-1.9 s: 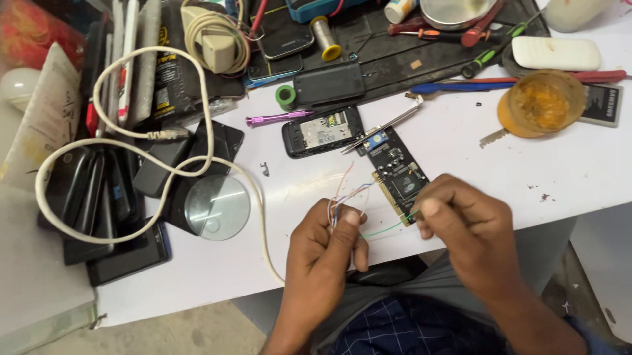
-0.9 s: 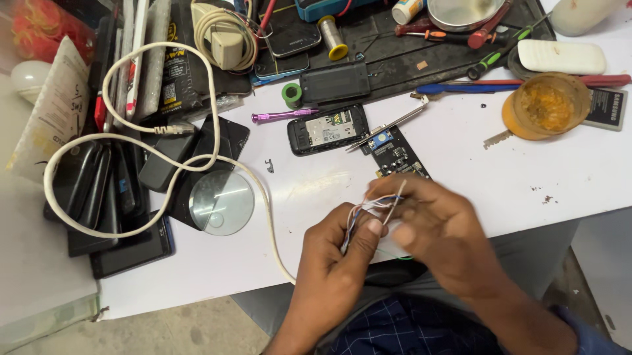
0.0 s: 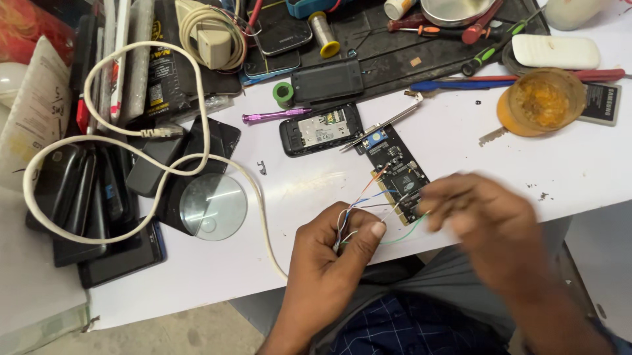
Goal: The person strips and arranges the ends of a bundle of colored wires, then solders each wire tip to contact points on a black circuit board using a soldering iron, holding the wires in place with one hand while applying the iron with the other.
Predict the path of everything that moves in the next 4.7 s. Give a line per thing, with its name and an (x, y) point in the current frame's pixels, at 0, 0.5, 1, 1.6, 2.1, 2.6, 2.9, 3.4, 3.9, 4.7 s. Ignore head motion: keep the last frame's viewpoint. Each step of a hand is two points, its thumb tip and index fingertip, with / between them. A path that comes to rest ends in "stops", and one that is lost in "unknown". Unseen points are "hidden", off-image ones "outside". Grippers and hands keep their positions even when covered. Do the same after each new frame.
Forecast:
white cable with colored wire ends: (348, 213) (256, 238) (246, 246) (261, 248) (250, 242) (269, 262) (274, 275) (268, 272) (236, 259) (262, 244)
round jar of orange flux: (541, 103) (541, 103) (541, 103) (541, 103) (541, 103) (541, 103) (541, 103) (541, 103) (541, 103) (331, 210)
left hand: (379, 228)/(377, 240) (294, 251)/(269, 267) (271, 257)/(275, 263) (270, 253)/(277, 253) (266, 243)/(272, 249) (269, 258)/(275, 258) (288, 269)/(292, 272) (285, 266)/(290, 266) (269, 257)/(270, 262) (261, 237)/(256, 235)
right hand: (447, 212)/(433, 195) (323, 244)/(320, 242) (304, 257)/(300, 227) (312, 253)/(322, 246) (296, 247)/(292, 232) (330, 257)/(332, 242) (320, 273)/(321, 264) (337, 255)/(338, 235) (430, 145)/(481, 90) (280, 254)/(274, 191)

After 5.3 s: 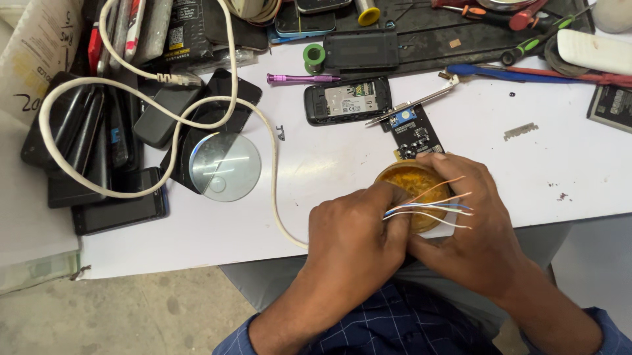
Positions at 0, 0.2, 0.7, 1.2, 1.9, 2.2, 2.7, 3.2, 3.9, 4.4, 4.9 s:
white cable with colored wire ends: (407, 208) (409, 203) (414, 201) (348, 179) (328, 168) (326, 161) (327, 156) (311, 160) (324, 157) (321, 151) (313, 144)
round jar of orange flux: (413, 194) (414, 193) (437, 176) (592, 95) (616, 66) (616, 66) (589, 71) (564, 70) (545, 85) (540, 64) (540, 64)
green solder spool: (314, 57) (314, 57) (314, 57) (314, 57) (314, 57) (314, 57) (314, 57) (314, 57) (314, 57) (314, 57) (326, 31)
left hand: (406, 210)/(397, 204) (406, 207)/(400, 201) (421, 198)/(420, 190) (391, 173)/(385, 180) (372, 157)/(370, 165) (370, 152)/(368, 159) (371, 148)/(369, 156) (355, 151)/(353, 157) (361, 149)/(362, 156) (358, 146)/(359, 152) (349, 138)/(352, 143)
right hand: (402, 229)/(436, 159) (403, 229)/(438, 157) (418, 212)/(473, 136) (553, 125)/outside (538, 131)/(559, 109) (567, 99)/outside (541, 103)/outside (516, 111)/(616, 46) (515, 113)/(594, 74) (403, 42)/outside outside

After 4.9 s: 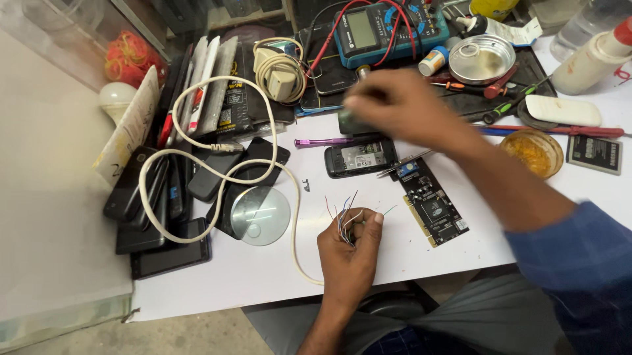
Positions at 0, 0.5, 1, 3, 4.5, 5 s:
white cable with colored wire ends: (345, 223) (349, 216) (374, 204) (398, 191) hidden hidden
green solder spool: (347, 120) (477, 157) (411, 220) (489, 151) stops
left hand: (377, 217)/(380, 221) (378, 209)/(378, 215) (421, 211)/(411, 195) (430, 203)/(416, 181) unknown
right hand: (329, 100)/(334, 101) (484, 160)/(484, 141) (432, 236)/(439, 185) (482, 171)/(493, 152) outside unknown

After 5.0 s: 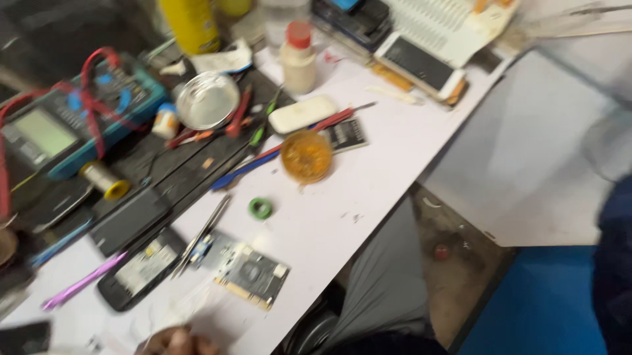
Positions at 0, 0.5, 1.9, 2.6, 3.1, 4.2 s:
white cable with colored wire ends: hidden (166, 347) (215, 227) (222, 232) stops
green solder spool: (261, 208) (261, 208) (235, 214) (246, 220) stops

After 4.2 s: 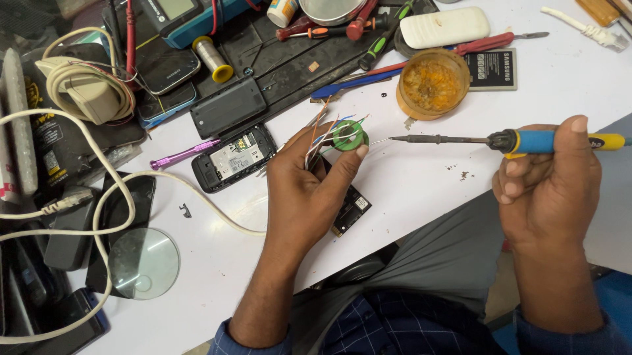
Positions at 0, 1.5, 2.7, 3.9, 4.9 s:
white cable with colored wire ends: (319, 141) (325, 144) (270, 237) (299, 247) (310, 243)
green solder spool: (348, 136) (348, 136) (364, 155) stops
blue and yellow soldering iron: (513, 141) (514, 146) (520, 166) (481, 164) (473, 163)
left hand: (364, 152)/(354, 132) (356, 153)/(337, 133) (277, 237)/(291, 234) (304, 239)/(305, 237) (307, 227)/(304, 231)
right hand: (583, 131)/(527, 158) (588, 135)/(529, 161) (573, 176)/(528, 192) (521, 180)/(499, 180) (521, 171)/(488, 182)

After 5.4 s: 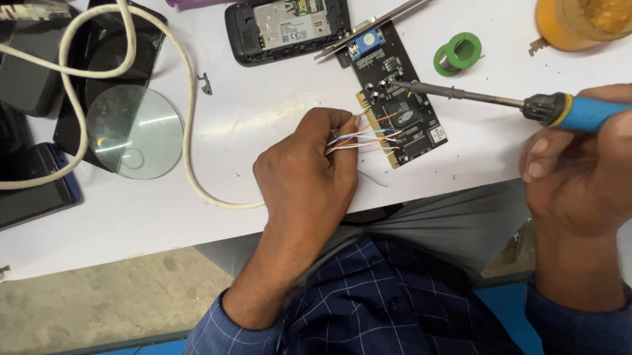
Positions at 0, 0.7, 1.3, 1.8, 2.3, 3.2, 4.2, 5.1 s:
blue and yellow soldering iron: (555, 109) (520, 129) (511, 131) stops
right hand: (624, 122)/(568, 135) (573, 135)/(559, 122) (562, 139)/(551, 116) (556, 138)/(547, 113) (556, 139)/(550, 114) (554, 143)/(548, 124) (550, 144)/(546, 125) (549, 138)/(544, 123)

